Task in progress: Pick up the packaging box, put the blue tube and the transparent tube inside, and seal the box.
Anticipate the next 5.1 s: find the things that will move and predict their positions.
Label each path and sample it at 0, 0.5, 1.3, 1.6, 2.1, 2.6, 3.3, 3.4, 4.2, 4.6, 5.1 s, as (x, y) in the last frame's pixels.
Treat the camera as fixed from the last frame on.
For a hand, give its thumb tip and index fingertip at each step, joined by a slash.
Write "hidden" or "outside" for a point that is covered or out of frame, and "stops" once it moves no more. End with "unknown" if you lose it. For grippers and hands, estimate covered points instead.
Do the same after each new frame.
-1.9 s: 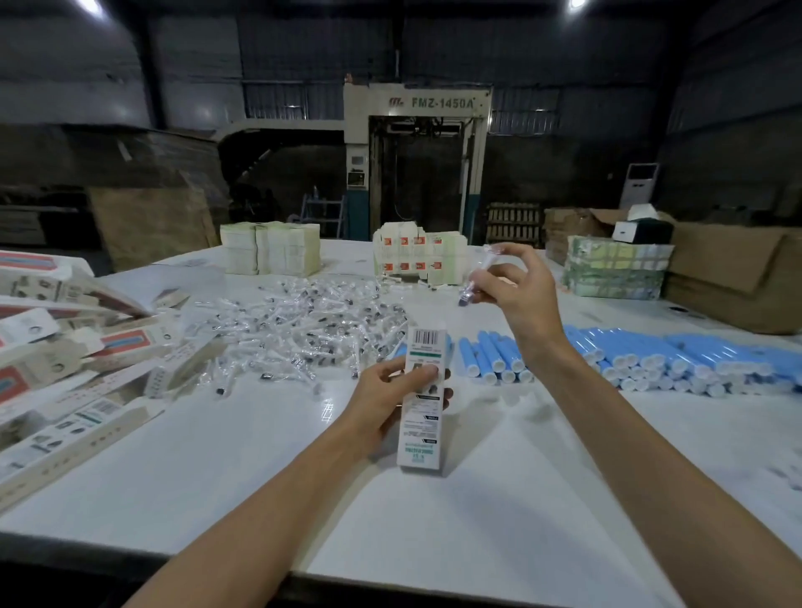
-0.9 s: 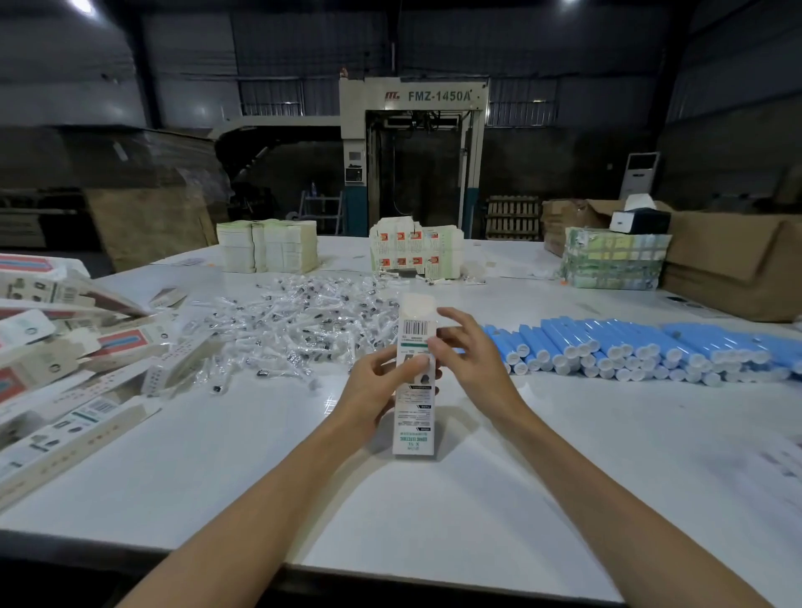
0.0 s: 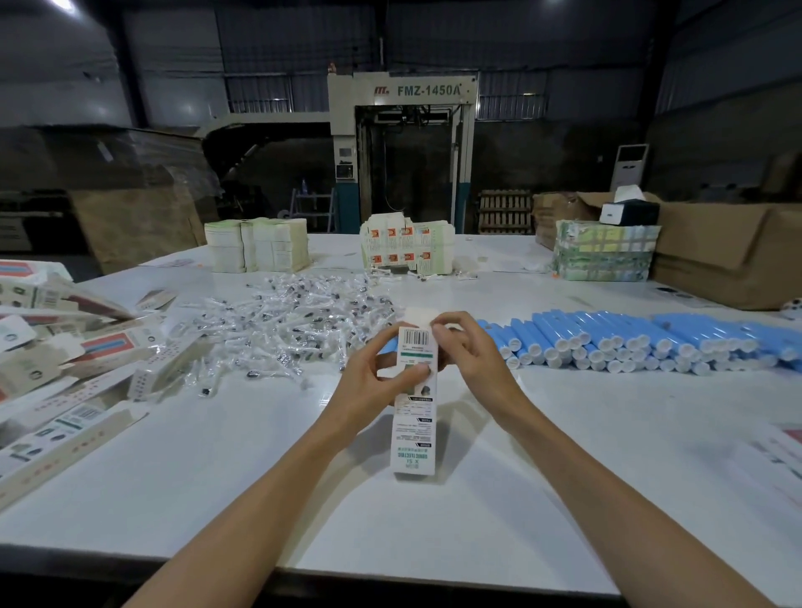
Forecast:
white printed packaging box: (415, 399) (415, 407) (416, 411) (418, 414) (414, 402) (414, 401) (419, 390) (417, 385) outside outside outside
left hand: (426, 362)/(418, 325) (433, 371)/(417, 324) (436, 379)/(413, 329) (438, 382)/(420, 328) (431, 368)/(416, 321) (429, 364)/(407, 324) (426, 357)/(402, 323) (416, 352)/(392, 320) (440, 415)/(457, 411) (437, 418)/(454, 413) (436, 422)/(452, 418)
right hand: (436, 326)/(433, 328) (448, 328)/(445, 328) (434, 329)/(434, 337) (439, 336)/(441, 341) (438, 334)/(423, 329) (424, 340)/(422, 324) (431, 332)/(425, 319) (426, 341)/(409, 339) (771, 304)/(774, 281) outside outside

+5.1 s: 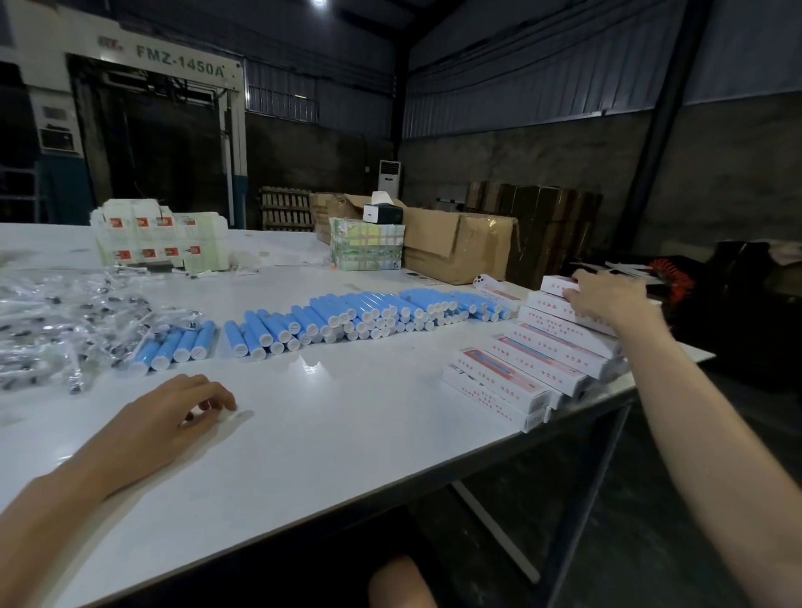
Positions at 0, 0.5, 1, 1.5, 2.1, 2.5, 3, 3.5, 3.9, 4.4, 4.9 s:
white printed packaging box: outside outside outside outside outside outside outside (60, 355) (56, 362) (47, 364) (48, 360)
blue tube: (203, 340) (203, 340) (203, 340) (203, 340) (203, 340) (203, 340) (203, 340) (203, 331) (209, 352) (239, 376) (118, 243)
left hand: (214, 414)/(230, 404) (215, 410)/(231, 402) (174, 372)/(187, 369) (22, 368)/(19, 353) outside outside outside (89, 362)/(84, 354) (102, 357)/(91, 341) (109, 358)/(99, 338) (115, 354)/(104, 332)
right hand: (569, 291)/(580, 282) (489, 244)/(493, 257) (186, 283)/(201, 308) (158, 364)/(156, 385) (139, 372)/(132, 389) (139, 372)/(131, 388) (157, 366)/(155, 381) (205, 357)/(195, 347) (215, 374)/(214, 366) (223, 358)/(243, 358) (115, 236)/(125, 240)

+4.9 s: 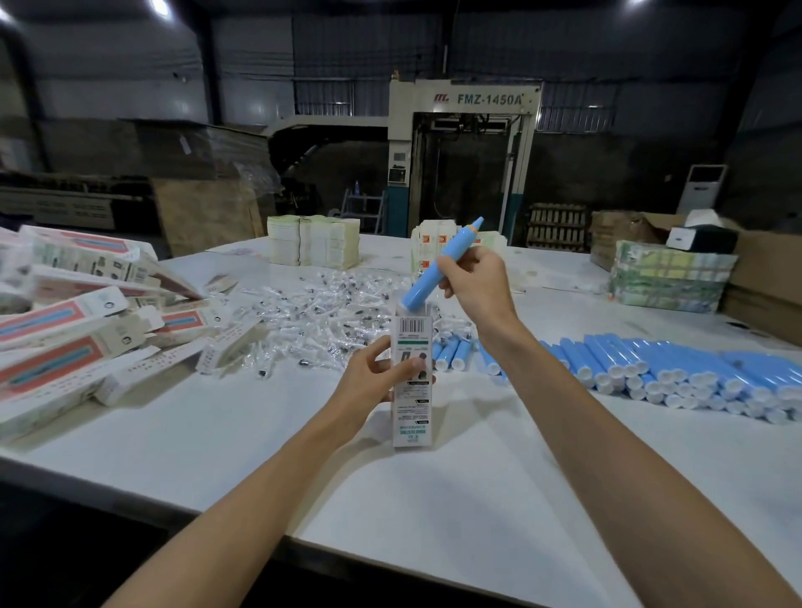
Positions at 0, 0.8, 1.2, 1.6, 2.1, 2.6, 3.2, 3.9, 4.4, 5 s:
white printed packaging box: (412, 376) (401, 373) (380, 368) (378, 369) (437, 375) (504, 397) (489, 390) (490, 400) (494, 413) (495, 411)
transparent wrapped tube: hidden hidden hidden hidden (494, 329) (520, 296) hidden hidden hidden hidden
left hand: (423, 357)/(418, 335) (401, 349)/(400, 339) (377, 346)/(380, 343) (375, 348)/(380, 343) (430, 354)/(439, 346) (505, 373)/(507, 360) (489, 364)/(491, 351) (491, 368)/(481, 329) (497, 382)/(492, 340) (498, 381)/(491, 342)
right hand: (441, 259)/(446, 263) (448, 317)/(445, 313) (432, 355)/(421, 341) (389, 350)/(392, 330) (498, 326)/(501, 306) (526, 279)/(539, 265) (513, 320)/(508, 314) (498, 351)/(495, 338) (517, 339)/(514, 340) (521, 326)/(508, 343)

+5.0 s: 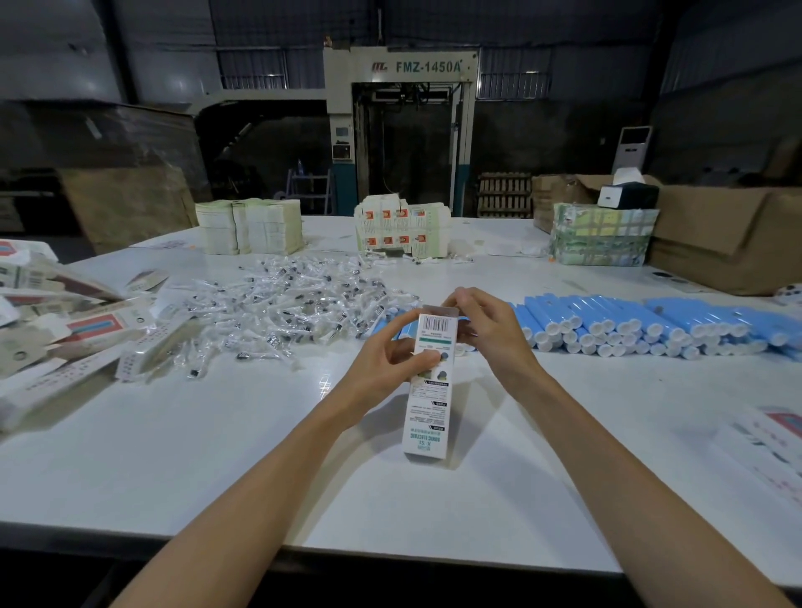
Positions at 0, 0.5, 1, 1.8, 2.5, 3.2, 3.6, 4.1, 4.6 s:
white printed packaging box: (431, 382) (434, 387) (435, 389) (428, 384) (467, 381) outside outside outside hidden
left hand: (436, 353)/(428, 314) (444, 362)/(423, 305) (445, 357)/(430, 311) (435, 350)/(420, 314) (454, 372)/(428, 321) (445, 397)/(462, 392) (440, 396)/(457, 394) (424, 371)/(426, 370) (190, 365)/(183, 348)
right hand: (455, 294)/(444, 313) (446, 306)/(443, 315) (449, 310)/(442, 318) (433, 322)/(428, 312) (453, 335)/(440, 341) outside (757, 402)/(799, 373) (441, 333)/(450, 353) (409, 362)/(416, 381)

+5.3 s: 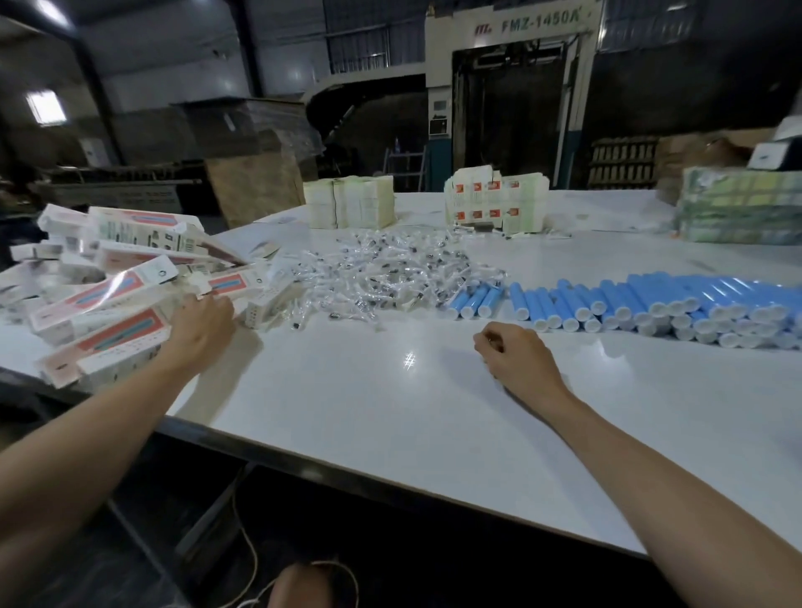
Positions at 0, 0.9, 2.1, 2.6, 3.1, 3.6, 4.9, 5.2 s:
white printed packaging box: (213, 316) hidden (435, 312) (438, 311) (444, 324) (445, 328) (402, 303) (442, 323)
blue tube: (535, 308) (535, 308) (529, 302) (531, 345) (527, 223) (493, 247) hidden hidden
transparent wrapped tube: hidden hidden hidden hidden hidden hidden (438, 284) (503, 246)
left hand: (219, 319)/(213, 310) (309, 260)/(327, 280) (426, 289)/(450, 294) (451, 292)/(461, 295) (469, 308)/(473, 298) (473, 308)/(479, 301) (411, 281)/(420, 285) (459, 305)/(460, 293)
right hand: (480, 335)/(487, 356) (479, 337)/(485, 358) (543, 327)/(531, 325) (539, 351)/(551, 339) (532, 206)/(535, 211) (478, 259)/(497, 226) (436, 309)/(433, 295) (518, 260)/(517, 254)

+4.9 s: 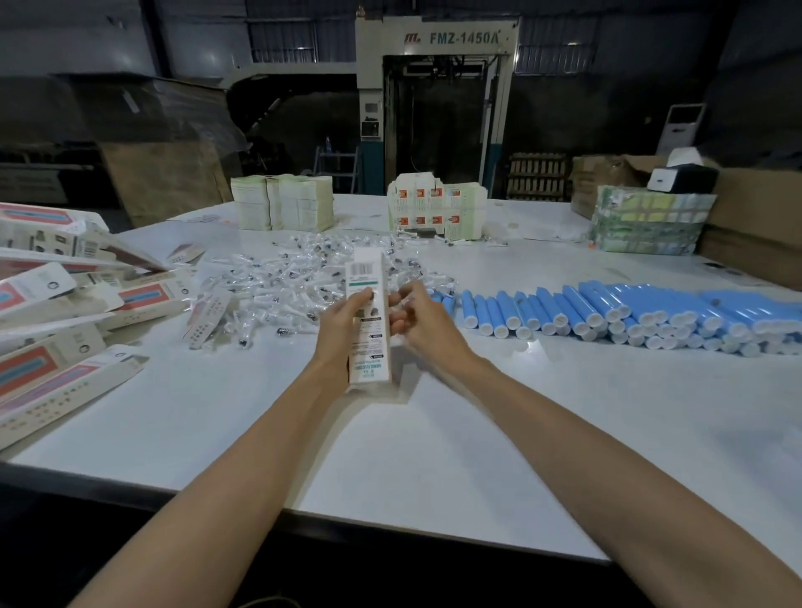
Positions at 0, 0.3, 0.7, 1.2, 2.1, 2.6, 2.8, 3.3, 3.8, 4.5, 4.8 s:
white printed packaging box: (368, 320) (414, 340) (427, 345) (428, 345) (434, 351) (438, 363) (436, 370) (438, 371) (440, 376) (435, 368) (434, 370)
transparent wrapped tube: (399, 296) (468, 258) (448, 260) (437, 265) hidden hidden hidden hidden hidden hidden hidden
left hand: (372, 294)/(380, 297) (427, 319)/(424, 305) (444, 322)/(441, 302) (446, 321)/(441, 301) (449, 322)/(430, 278) (456, 335)/(441, 290) (457, 341)/(444, 295) (460, 341)/(446, 298) (464, 353)/(438, 290) (456, 340)/(435, 291) (455, 339)/(433, 297)
right hand: (398, 322)/(394, 307) (483, 273)/(482, 266) (464, 245)/(456, 230) (433, 267)/(433, 273) (448, 310)/(443, 287) (475, 286)/(470, 288) (466, 294)/(462, 291) (468, 282)/(460, 296) (462, 298)/(461, 300) (451, 309)/(442, 293) (450, 306)/(442, 296)

